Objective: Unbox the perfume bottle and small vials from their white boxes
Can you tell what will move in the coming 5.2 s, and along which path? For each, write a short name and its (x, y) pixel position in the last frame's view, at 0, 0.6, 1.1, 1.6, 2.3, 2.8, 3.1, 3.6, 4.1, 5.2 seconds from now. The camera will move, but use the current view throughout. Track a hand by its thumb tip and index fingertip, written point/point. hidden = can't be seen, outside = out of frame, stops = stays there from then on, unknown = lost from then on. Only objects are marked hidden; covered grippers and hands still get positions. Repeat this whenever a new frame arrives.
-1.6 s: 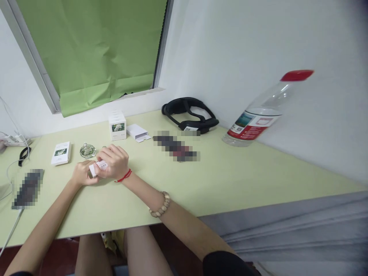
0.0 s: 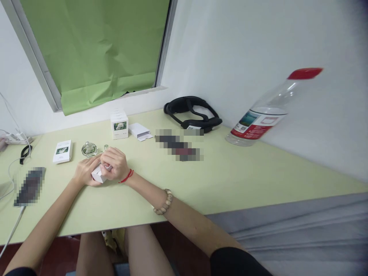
white perfume box: (98, 174) (97, 164) (94, 158) (97, 157) (98, 158) (98, 162) (97, 165) (92, 166) stops
left hand: (103, 176)/(103, 163) (99, 169)/(98, 151) (99, 164)/(91, 153) (101, 163)/(90, 162) (101, 167)/(95, 149) (100, 170)/(99, 153) (100, 173)/(97, 156) (106, 173)/(111, 155) (106, 172)/(106, 157) (106, 163)/(102, 157)
right hand: (99, 164)/(105, 168) (105, 158)/(105, 159) (104, 159)/(99, 158) (101, 159)/(95, 149) (104, 155)/(102, 157) (105, 156)/(103, 151) (102, 162)/(104, 158) (104, 166)/(104, 163) stops

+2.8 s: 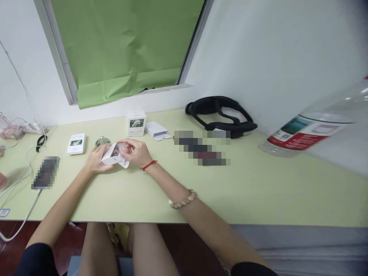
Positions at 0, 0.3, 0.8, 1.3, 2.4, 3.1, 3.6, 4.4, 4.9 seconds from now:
white perfume box: (112, 155) (110, 158) (104, 158) (105, 159) (104, 161) (103, 160) (102, 159) (95, 162) (88, 166)
round glass perfume bottle: hidden hidden hidden hidden (116, 156) (114, 154) (113, 152) (119, 153) (122, 152)
small clear perfume cap: hidden hidden hidden hidden (120, 154) (118, 151) (119, 148) (127, 144) (129, 142)
left hand: (112, 164)/(112, 147) (111, 167)/(109, 150) (118, 168)/(124, 150) (118, 166)/(119, 152) (118, 157)/(115, 151) (114, 155)/(113, 148) (113, 154)/(111, 146) (106, 153)/(104, 151) (103, 150)/(98, 153)
right hand: (119, 150)/(117, 145) (115, 156)/(117, 153) (116, 160)/(116, 157) (118, 160)/(116, 158) (116, 160)/(117, 157) (119, 153)/(117, 152) (119, 149)/(118, 149) (126, 139)/(126, 145) (129, 135)/(126, 142)

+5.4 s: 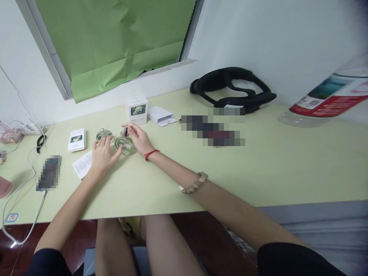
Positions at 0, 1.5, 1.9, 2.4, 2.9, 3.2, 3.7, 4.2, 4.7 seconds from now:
round glass perfume bottle: (125, 145) (118, 144) (119, 143) (119, 143) (121, 144) (123, 145) (111, 143) (107, 142) (108, 142)
small clear perfume cap: (126, 130) (129, 133) (129, 137) hidden hidden hidden (122, 139) stops
left hand: (120, 146)/(114, 138) (110, 142)/(108, 140) (112, 143)/(111, 140) (116, 145)/(113, 137) (118, 147)/(120, 143) (120, 148)/(124, 141) (112, 145)/(114, 139) (106, 144)/(110, 139) (106, 145)/(111, 139)
right hand: (127, 127)/(120, 128) (126, 137)/(126, 132) (126, 140)/(126, 135) (126, 132)/(122, 130) (119, 139)/(115, 137) (124, 132)/(121, 131) (122, 140)/(124, 141) (122, 145)/(120, 144) (123, 146)/(120, 145)

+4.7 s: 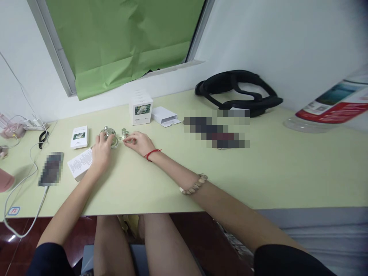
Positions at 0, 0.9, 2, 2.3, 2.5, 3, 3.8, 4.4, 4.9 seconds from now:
white perfume box: (82, 164) (82, 164) (82, 164) (82, 164) (82, 164) (82, 164) (89, 164) (96, 165) (95, 165)
left hand: (109, 143)/(114, 137) (113, 141)/(113, 137) (118, 143)/(119, 130) (123, 147)/(118, 152) (124, 149)/(118, 155) (131, 156)/(125, 162) (151, 176)/(139, 177) (154, 178)/(141, 180) (159, 185)/(146, 183)
right hand: (125, 144)/(123, 143) (125, 144)/(119, 137) (130, 137)/(124, 135) (127, 137)/(123, 137) (128, 136)/(125, 137) (128, 136)/(124, 137) (115, 157)/(106, 154) (114, 159)/(129, 163) (116, 161)/(114, 160)

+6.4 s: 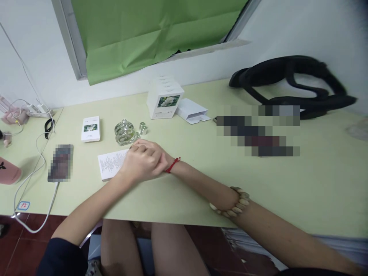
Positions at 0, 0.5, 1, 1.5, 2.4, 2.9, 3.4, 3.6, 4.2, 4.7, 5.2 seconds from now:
white perfume box: hidden hidden (116, 156) (121, 157) (119, 160) (126, 161) (126, 162) (127, 162) (127, 163) (128, 163) (129, 166)
white cardboard insert: hidden hidden hidden (138, 155) (160, 143) (215, 85) (200, 97) (193, 99) stops
left hand: (162, 155)/(153, 158) (176, 167)/(166, 168) (155, 148)/(153, 146) (128, 131)/(130, 135) (127, 132)/(122, 144) (132, 136)/(125, 148) (133, 138)/(127, 149) (134, 139)/(128, 150) (134, 139)/(129, 150) (135, 139)/(129, 151) (138, 142)/(132, 154)

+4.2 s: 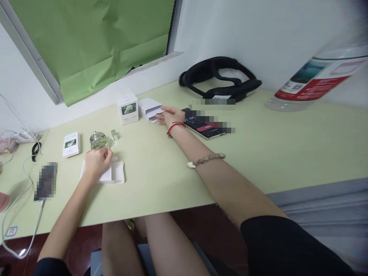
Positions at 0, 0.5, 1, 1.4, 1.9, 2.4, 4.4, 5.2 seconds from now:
white perfume box: (101, 172) (101, 171) (104, 173) (105, 174) (105, 174) (103, 176) (69, 149) (68, 137)
white cardboard insert: (152, 107) (152, 108) (152, 109) (152, 110) (149, 110) (145, 111) stops
left hand: (108, 149)/(107, 160) (108, 149)/(107, 160) (111, 151)/(110, 162) (113, 152)/(111, 163) (114, 154)/(112, 164) (115, 153)/(108, 168) (51, 148)/(62, 140) (62, 144)/(61, 145)
right hand: (161, 114)/(160, 108) (160, 115)/(162, 107) (163, 116)/(170, 109) (158, 116)/(170, 110) unknown

